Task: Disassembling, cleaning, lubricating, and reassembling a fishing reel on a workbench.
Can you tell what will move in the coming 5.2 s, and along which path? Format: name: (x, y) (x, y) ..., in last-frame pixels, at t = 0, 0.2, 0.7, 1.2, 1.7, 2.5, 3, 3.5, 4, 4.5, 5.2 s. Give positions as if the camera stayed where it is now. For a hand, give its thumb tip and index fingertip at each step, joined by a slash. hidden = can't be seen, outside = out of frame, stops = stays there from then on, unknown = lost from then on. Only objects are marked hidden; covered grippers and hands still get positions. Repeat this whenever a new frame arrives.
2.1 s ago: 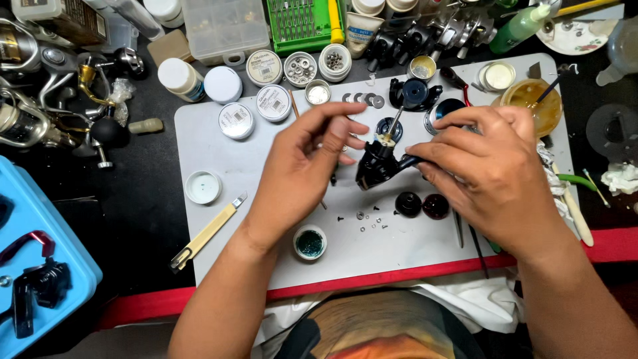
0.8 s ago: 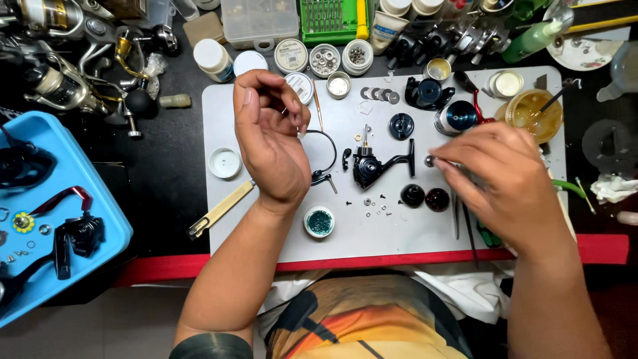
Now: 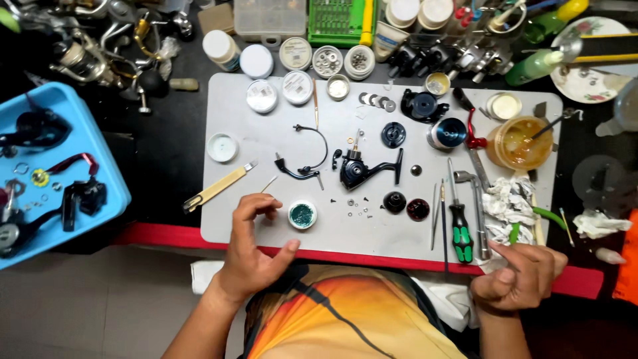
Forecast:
small white jar of green grease: (301, 214) (301, 214) (299, 214) (263, 136) (281, 129) stops
black reel handle arm with metal shaft: (297, 175) (297, 175) (297, 175) (297, 175) (297, 175) (297, 175) (297, 175) (297, 174) (304, 189) (304, 209) (308, 231)
cotton swab: (269, 183) (269, 183) (269, 183) (269, 183) (269, 183) (269, 183) (269, 183) (261, 191) (253, 198) (246, 206) (253, 209)
left hand: (295, 239)/(271, 202) (309, 232)/(277, 198) (306, 226)/(282, 195) (272, 154)/(247, 111) (283, 151)/(273, 99) (293, 217)/(289, 212) (308, 220)/(303, 213) (303, 195)/(303, 176) (311, 192)/(306, 187) (309, 213)/(304, 208) (317, 235)/(313, 229)
right hand: (512, 271)/(495, 245) (509, 272)/(492, 248) (497, 270)/(477, 249) (496, 267)/(492, 242) (501, 266)/(498, 239) (501, 268)/(490, 242) (500, 266)/(487, 242) (457, 249)/(457, 243) (366, 234)/(359, 216) (368, 238)/(362, 229) (374, 229)/(374, 224)

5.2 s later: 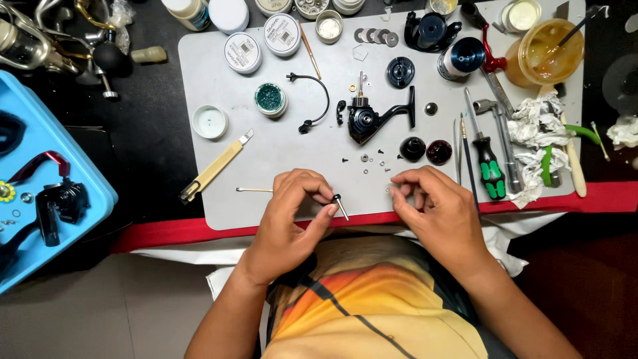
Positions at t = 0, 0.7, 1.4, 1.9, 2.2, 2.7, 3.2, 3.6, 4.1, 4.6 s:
black reel handle arm with metal shaft: (327, 202) (319, 193) (340, 190) (355, 196) (358, 203) (361, 206) (371, 217) (380, 216) (385, 196) (414, 162)
dark-handled grease brush: (571, 33) (571, 33) (571, 33) (571, 33) (571, 33) (571, 33) (571, 33) (571, 33) (578, 39) (606, 53)
tiny metal washer: (365, 171) (365, 175) (378, 179) (389, 185) hidden hidden hidden hidden hidden hidden
left hand: (336, 205)/(331, 199) (332, 195)/(336, 195) (351, 190)/(359, 193) (368, 197)/(375, 200) (373, 205)/(380, 208) (375, 208)/(382, 213) (386, 223)/(387, 235) (394, 217)/(397, 233) (411, 196)/(415, 193) (451, 153)/(449, 155)
right hand: (394, 189)/(394, 183) (364, 179)/(372, 180) (380, 180)/(381, 177) (394, 185)/(396, 182) (392, 197)/(394, 194) (400, 199)/(404, 199) (400, 222)/(405, 209) (428, 213)/(425, 182) (576, 20)/(583, 16) (577, 59)/(584, 49)

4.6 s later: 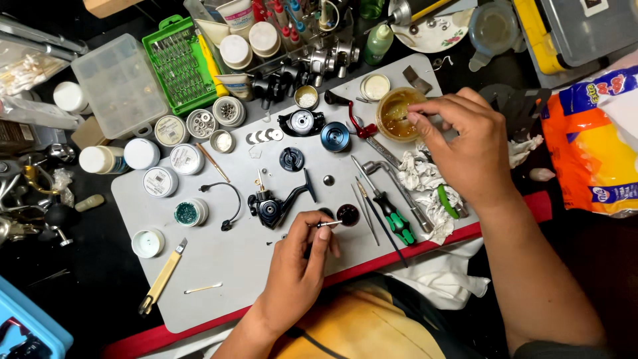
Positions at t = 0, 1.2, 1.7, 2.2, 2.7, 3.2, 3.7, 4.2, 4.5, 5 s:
black reel handle arm with metal shaft: (312, 234) (327, 224) (341, 223) (315, 231) (249, 255) (261, 263) (260, 270) (263, 281) (269, 284) (269, 285)
dark-handled grease brush: (424, 114) (377, 214) (377, 222) (375, 218) (415, 118) (403, 130) stops
black round handle knob: (326, 213) (326, 213) (326, 213) (326, 213) (326, 213) (326, 219) (320, 252) (313, 264) (310, 267) (308, 265)
left hand: (324, 230)/(332, 226) (340, 225)/(338, 221) (334, 225)/(341, 226) (330, 225)/(329, 230) (254, 259)/(257, 261) (263, 267)/(265, 268) (263, 273)/(269, 276) (271, 286)/(268, 293) (276, 288)/(274, 295) (275, 290)/(274, 300)
right hand: (409, 120)/(411, 111) (394, 215)/(395, 210) (391, 226)/(391, 221) (393, 227)/(393, 220) (419, 126)/(421, 106) (315, 242)/(311, 216) (304, 276)/(292, 252) (302, 288)/(279, 271) (303, 291)/(277, 271) (304, 288)/(290, 257)

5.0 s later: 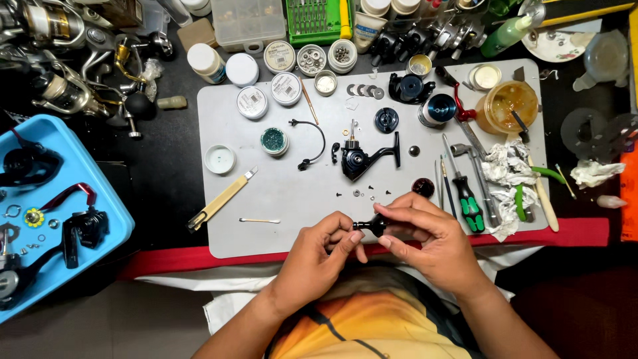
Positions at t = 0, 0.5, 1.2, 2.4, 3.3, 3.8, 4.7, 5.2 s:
black reel handle arm with metal shaft: (354, 227) (366, 238) (369, 236) (351, 231) stops
black round handle knob: (377, 225) (386, 237) (388, 236) (371, 232) stops
left hand: (361, 233)/(353, 244) (371, 243)/(359, 264) (376, 242)/(358, 261) (356, 236)/(349, 255) stops
right hand: (381, 242)/(377, 209) (395, 242)/(384, 223) (401, 242)/(401, 241) (381, 233)/(385, 238) (379, 233)/(382, 229) (382, 239)/(384, 229) (383, 235)/(383, 225) (380, 232)/(382, 234)

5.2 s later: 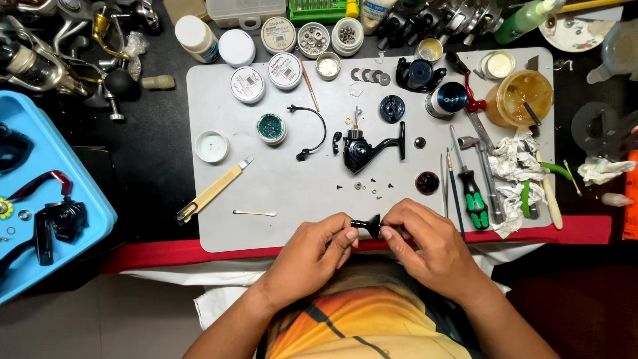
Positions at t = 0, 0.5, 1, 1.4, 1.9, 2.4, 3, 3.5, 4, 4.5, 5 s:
black reel handle arm with metal shaft: (353, 224) (343, 227) (319, 262) (327, 250) (333, 238) hidden hidden (319, 221) (323, 226) (346, 233) (342, 234)
black round handle knob: (372, 226) (362, 228) (349, 228) (345, 236) (351, 223) (339, 220) (316, 210) (317, 198) (326, 205) (367, 222) (364, 223)
metal tweezers: (444, 184) (444, 184) (444, 184) (444, 184) (444, 184) (458, 183) (445, 207) (396, 213) (395, 211) (420, 226) (407, 228)
left hand: (356, 231)/(352, 250) (344, 228)/(343, 251) (331, 239)/(357, 243) (347, 250)/(343, 256) (368, 232)/(370, 229) (364, 220)/(361, 225) (350, 213)/(349, 215) (353, 211)/(354, 211) (360, 218)/(360, 215) (368, 235)/(371, 217) (363, 234)/(367, 223)
right hand: (386, 229)/(387, 231) (407, 211)/(408, 207) (376, 198)/(382, 195) (375, 193)/(380, 195) (380, 226)/(383, 226) (448, 201)/(456, 184) (437, 216)/(424, 203) (395, 228)/(400, 220) (394, 225)/(396, 220) (412, 236)/(417, 232) (394, 236)/(399, 230)

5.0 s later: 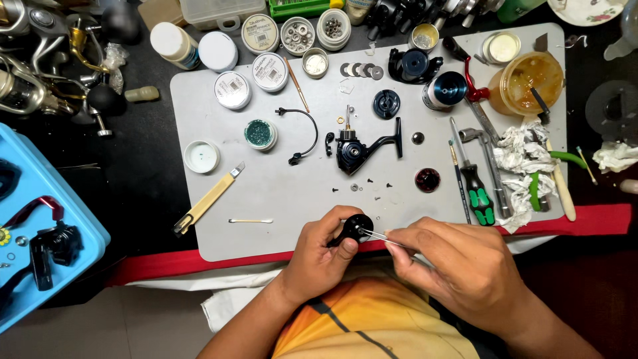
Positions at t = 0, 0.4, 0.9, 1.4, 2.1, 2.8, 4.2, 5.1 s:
metal tweezers: (395, 242) (390, 241) (380, 233) (372, 227) (416, 224) (397, 222) (403, 231) (401, 230)
left hand: (356, 241)/(363, 226) (351, 239)/(362, 227) (347, 236)/(361, 226) (349, 233)/(361, 223) stops
right hand: (387, 245)/(392, 238) (391, 246)/(395, 239) (389, 243)/(390, 232) (386, 237)/(387, 228) (403, 232)/(408, 219) (383, 228)/(387, 222) (394, 237)/(397, 230) (391, 236)/(393, 230)

